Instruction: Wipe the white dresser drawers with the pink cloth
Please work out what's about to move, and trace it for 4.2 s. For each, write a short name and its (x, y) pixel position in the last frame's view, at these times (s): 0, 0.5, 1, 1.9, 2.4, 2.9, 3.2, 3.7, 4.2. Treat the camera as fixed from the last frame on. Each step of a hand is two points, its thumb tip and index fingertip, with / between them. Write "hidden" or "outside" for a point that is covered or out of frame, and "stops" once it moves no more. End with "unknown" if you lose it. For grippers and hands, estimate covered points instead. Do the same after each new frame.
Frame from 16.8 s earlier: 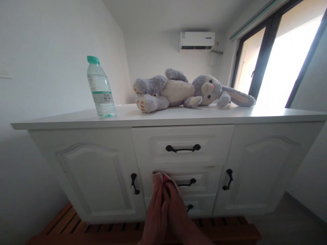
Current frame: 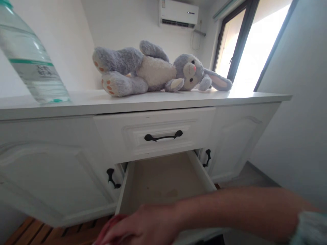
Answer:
pink cloth: (111, 230) (207, 214) (203, 184) (198, 153) (171, 171) (183, 154) (194, 162) (141, 179) (151, 165)
white drawer with black handle: (163, 197) (163, 197) (166, 174) (165, 167) stops
right hand: outside (241, 234)/(232, 233) unknown

